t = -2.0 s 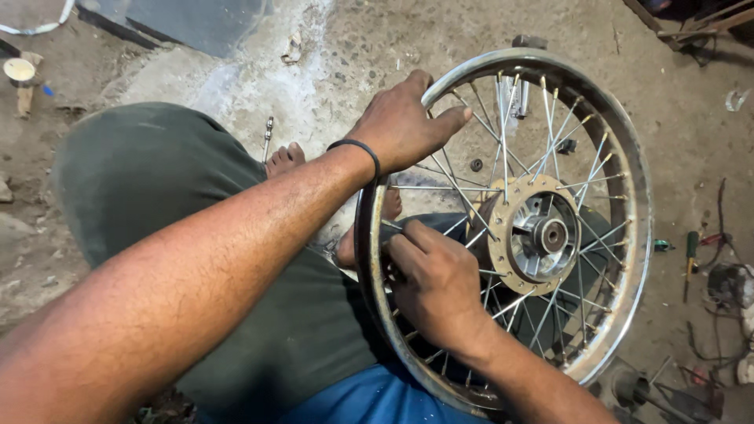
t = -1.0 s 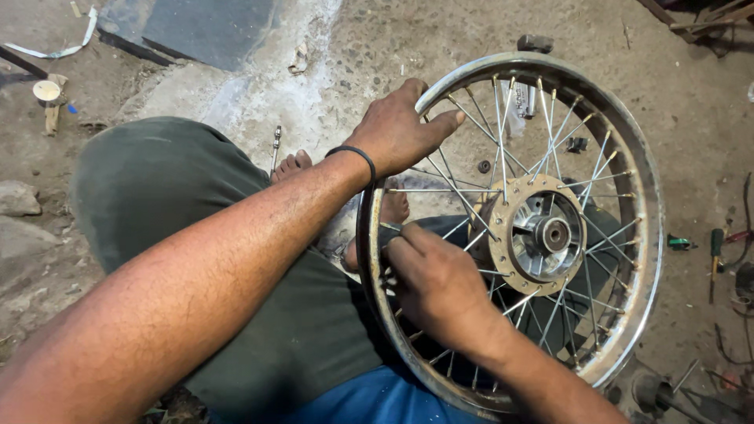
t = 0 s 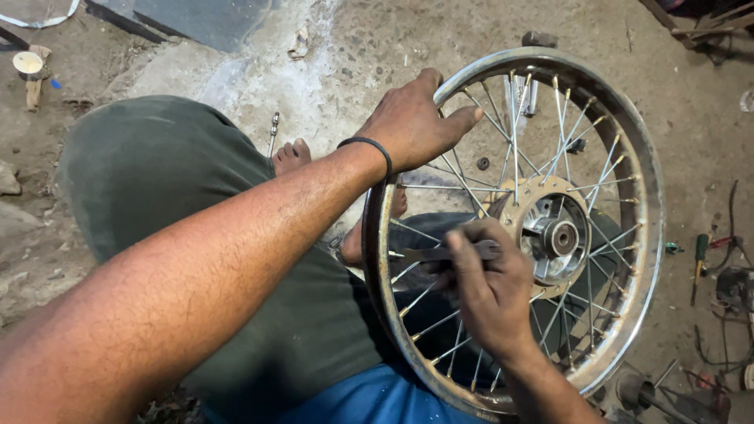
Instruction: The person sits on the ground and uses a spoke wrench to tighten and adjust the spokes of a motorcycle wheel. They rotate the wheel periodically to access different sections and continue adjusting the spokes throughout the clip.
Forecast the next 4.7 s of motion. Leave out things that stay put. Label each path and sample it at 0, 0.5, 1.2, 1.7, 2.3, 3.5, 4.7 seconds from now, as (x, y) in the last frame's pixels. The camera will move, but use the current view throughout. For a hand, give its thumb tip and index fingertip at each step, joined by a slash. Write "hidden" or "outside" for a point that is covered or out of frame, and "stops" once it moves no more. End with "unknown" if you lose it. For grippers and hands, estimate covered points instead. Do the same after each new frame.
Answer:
flat metal spoke wrench: (448, 253) (412, 302) (409, 301) (412, 269) (415, 229) (417, 277) (402, 304)
left hand: (478, 117)/(440, 98) (478, 119)/(438, 101) (477, 120)/(436, 103) (476, 118)/(436, 96) (475, 122)/(434, 101) (466, 128)/(432, 98) (470, 136)/(430, 115)
right hand: (459, 233)/(454, 241) (408, 326)/(417, 304) (412, 329)/(417, 313) (407, 242)/(411, 236) (417, 197)/(409, 224) (425, 279)/(427, 273) (406, 323)/(408, 311)

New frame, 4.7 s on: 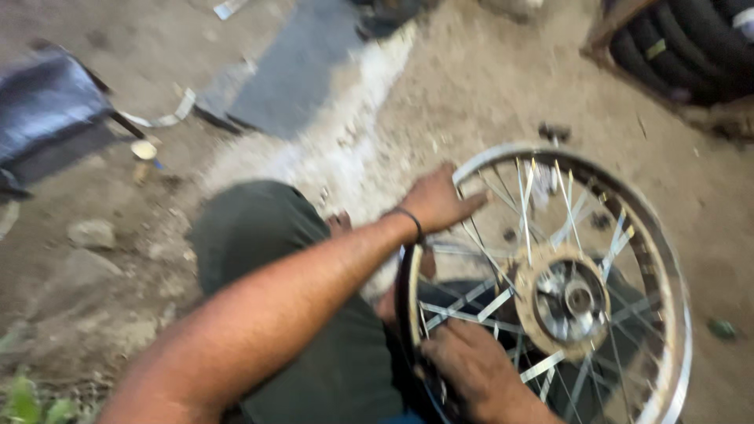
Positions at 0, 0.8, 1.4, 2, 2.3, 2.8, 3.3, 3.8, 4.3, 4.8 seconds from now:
spoked motorcycle wheel: (551, 300) (548, 289) (545, 289) (548, 294) (553, 295) (538, 242) (552, 285) (558, 304) (554, 310) (557, 313)
flat metal spoke wrench: (431, 347) (451, 282) (441, 333) (455, 325) hidden hidden hidden hidden hidden hidden
left hand: (491, 198)/(456, 179) (496, 191)/(457, 168) (498, 192)/(458, 169) (493, 196)/(459, 177) (496, 205)/(456, 188) (498, 211)/(457, 191) (495, 210)/(457, 194) stops
right hand: (434, 366)/(437, 354) (456, 275)/(446, 282) (431, 355)/(435, 337) (450, 337)/(456, 333) (447, 302)/(434, 282) (423, 284)/(405, 255) (435, 321)/(424, 287) (431, 319)/(420, 284) (424, 335)/(415, 290) (434, 334)/(431, 303)

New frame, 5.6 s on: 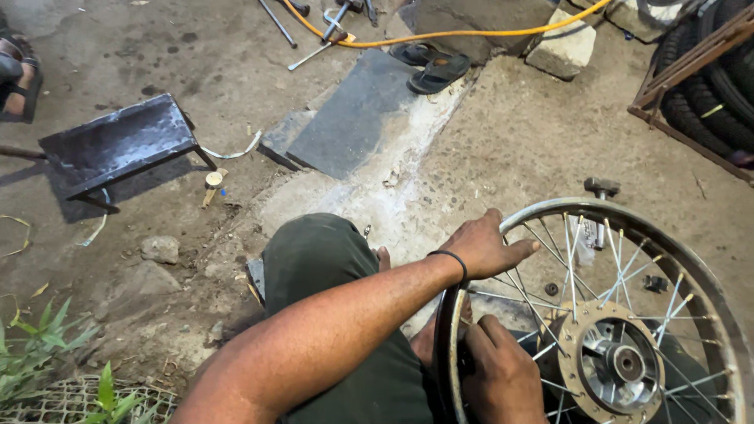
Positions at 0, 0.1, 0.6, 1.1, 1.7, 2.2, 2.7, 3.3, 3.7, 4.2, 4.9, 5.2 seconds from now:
spoked motorcycle wheel: (597, 356) (599, 360) (585, 337) (586, 340) (588, 348) (585, 349) (591, 352) (581, 332) (579, 331) (583, 344) stops
flat metal spoke wrench: hidden hidden (465, 326) (485, 346) hidden hidden hidden hidden (470, 351) hidden hidden hidden
left hand: (534, 251)/(493, 231) (536, 247)/(495, 225) (534, 233)/(495, 212) (529, 238)/(493, 218) (526, 243)/(487, 226) (524, 247)/(484, 227) (526, 246)/(487, 228) (524, 231)/(489, 209) (522, 234)/(489, 210) (523, 242)/(486, 221) (519, 246)/(482, 225) (518, 246)/(482, 227)
right hand: (473, 357)/(466, 331) (460, 361)/(456, 326) (464, 355)/(467, 313) (468, 348)/(473, 317) (468, 391)/(457, 354) (480, 381)/(457, 347) (480, 386)/(460, 346) (471, 376)/(460, 348) (481, 376)/(478, 345) (475, 369)/(452, 337) (474, 392)/(467, 377) (479, 396)/(473, 380)

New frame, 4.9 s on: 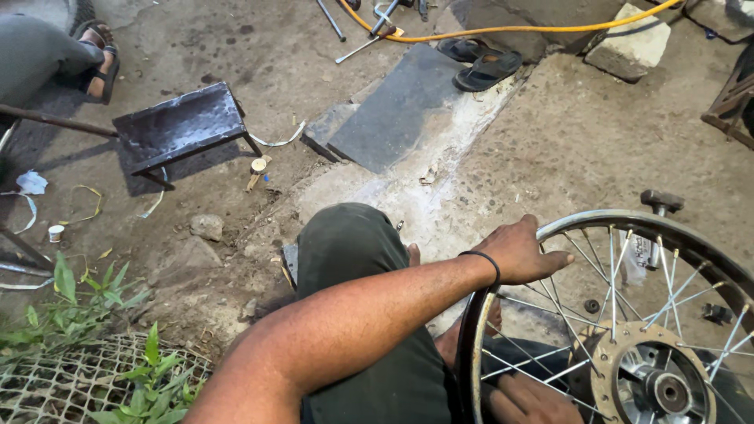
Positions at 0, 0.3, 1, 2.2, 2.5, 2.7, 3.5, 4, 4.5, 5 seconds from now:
spoked motorcycle wheel: (635, 377) (636, 378) (642, 382) (652, 369) (654, 373) (656, 372) (659, 362) (651, 355) (642, 358) (637, 353)
left hand: (570, 262)/(529, 236) (569, 262)/(529, 238) (577, 258)/(545, 223) (583, 253)/(548, 219) (581, 253)/(548, 220) (590, 255)/(557, 216) (623, 205)/(608, 194) (604, 219)/(577, 209) (598, 224)/(572, 212) (593, 226)/(572, 205)
right hand: (508, 411)/(502, 394) (513, 416)/(507, 399) outside/(524, 391) outside/(515, 399) (517, 419)/(518, 406) outside/(533, 418) outside (500, 386)/(496, 354) (492, 367)/(509, 361) (489, 369)/(499, 350)

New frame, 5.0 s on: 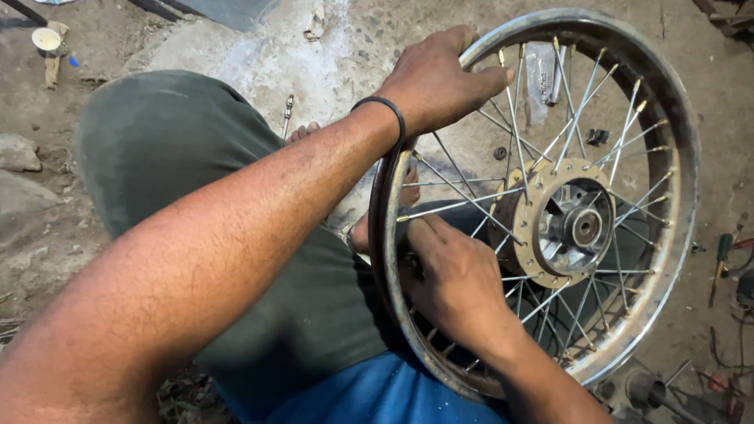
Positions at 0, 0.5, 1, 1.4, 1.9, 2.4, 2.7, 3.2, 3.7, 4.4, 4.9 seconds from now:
spoked motorcycle wheel: (545, 218) (548, 223) (556, 228) (575, 220) (551, 231) stops
flat metal spoke wrench: hidden (435, 274) (654, 278) (688, 294) (423, 210) (424, 201) (486, 224) (405, 246) (408, 243) (412, 238) hidden
left hand: (504, 82)/(480, 61) (503, 89)/(476, 71) (469, 152)/(423, 149) (534, 35)/(498, 69) (502, 48)/(466, 80) (502, 46)/(465, 77) (500, 53)/(461, 78) (499, 58)/(458, 78) (499, 62)/(460, 76) (497, 68)/(457, 82) (483, 65)/(450, 91)
right hand: (402, 270)/(410, 248) (419, 271)/(434, 257) (633, 265)/(643, 285) (660, 269)/(668, 281) (419, 209)/(432, 200) (423, 203)/(431, 187) (464, 225)/(465, 207) (402, 244)/(411, 221) (394, 239)/(415, 223) (382, 245)/(411, 199) (425, 242)/(428, 184)

